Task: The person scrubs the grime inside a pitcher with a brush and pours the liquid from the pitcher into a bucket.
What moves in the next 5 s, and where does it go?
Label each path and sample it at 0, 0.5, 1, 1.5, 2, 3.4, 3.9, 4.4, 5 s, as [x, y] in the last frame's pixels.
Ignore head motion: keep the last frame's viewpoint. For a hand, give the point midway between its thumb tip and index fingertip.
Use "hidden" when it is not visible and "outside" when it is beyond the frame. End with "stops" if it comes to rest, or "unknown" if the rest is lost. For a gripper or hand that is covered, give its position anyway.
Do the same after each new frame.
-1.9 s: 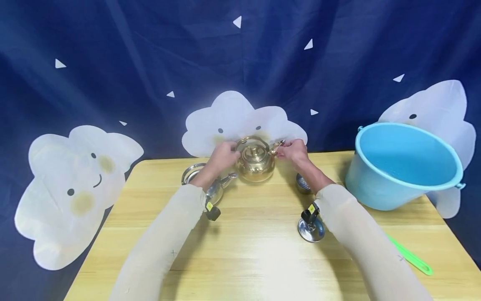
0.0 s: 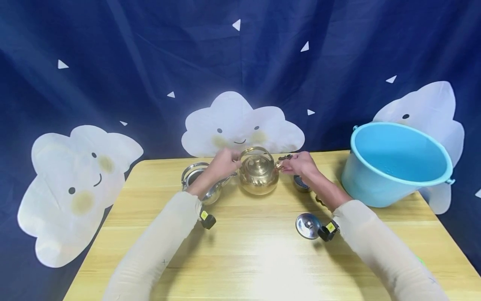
gold metal teapot: [259, 175] [260, 179] [263, 183] [264, 187] [265, 190] [260, 203] [257, 206] stops
gold teapot lid: [259, 166] [261, 170] [263, 174] [265, 177] [265, 181] [260, 193] [258, 197] stops
left hand: [239, 166] [240, 170] [245, 172] [248, 173] [249, 174] [242, 184] [238, 187] stops
right hand: [287, 164] [288, 169] [291, 172] [293, 176] [294, 179] [291, 193] [287, 195] stops

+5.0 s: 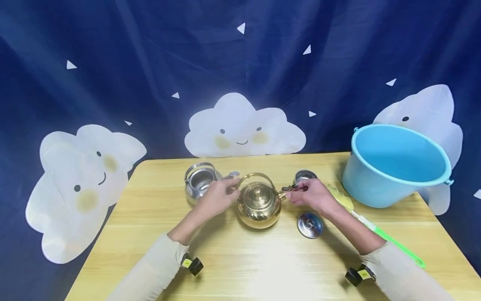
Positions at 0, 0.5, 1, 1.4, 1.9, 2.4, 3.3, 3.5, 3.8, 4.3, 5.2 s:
gold teapot lid: [258, 196] [258, 196] [258, 196] [258, 196] [256, 197] [256, 197] [256, 197] [256, 195] [257, 193] [262, 190] [290, 184]
right hand: [288, 196] [295, 185] [284, 181] [262, 188] [253, 192] [253, 194] [253, 190] [254, 188] [255, 187] [261, 184] [291, 180]

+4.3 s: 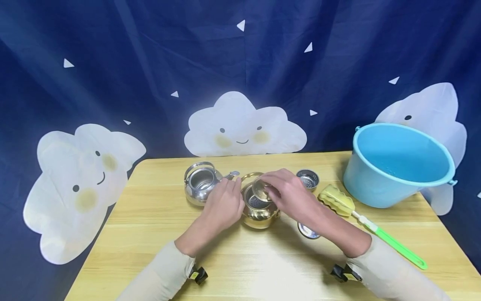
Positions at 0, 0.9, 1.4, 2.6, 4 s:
gold teapot lid: [262, 190] [291, 185] [304, 186] [308, 195] [303, 201]
right hand: [262, 185] [291, 181] [305, 182] [309, 191] [302, 197]

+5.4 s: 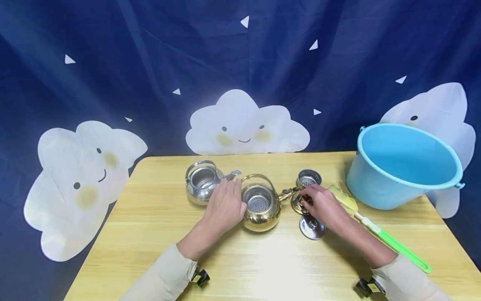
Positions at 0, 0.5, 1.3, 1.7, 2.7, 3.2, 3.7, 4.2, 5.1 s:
right hand: [302, 199] [302, 195] [284, 197] [274, 202] [256, 214] [257, 216] [257, 218] [258, 218] [256, 211]

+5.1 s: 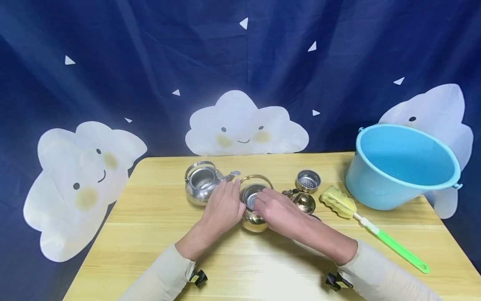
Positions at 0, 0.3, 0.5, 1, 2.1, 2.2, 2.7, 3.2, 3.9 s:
steel tea strainer basket: [256, 198] [256, 197] [256, 197] [257, 193] [264, 185] [265, 185] [274, 175] [280, 170] [287, 167]
right hand: [255, 212] [254, 210] [254, 209] [257, 207] [270, 197] [270, 195] [279, 187] [283, 179] [289, 174]

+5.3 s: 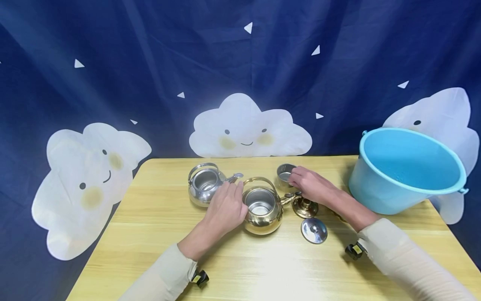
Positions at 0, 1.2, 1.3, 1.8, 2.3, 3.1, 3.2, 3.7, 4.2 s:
right hand: [292, 184] [297, 190] [298, 190] [294, 189] [290, 186] [294, 187] [295, 187] [296, 191] [298, 194]

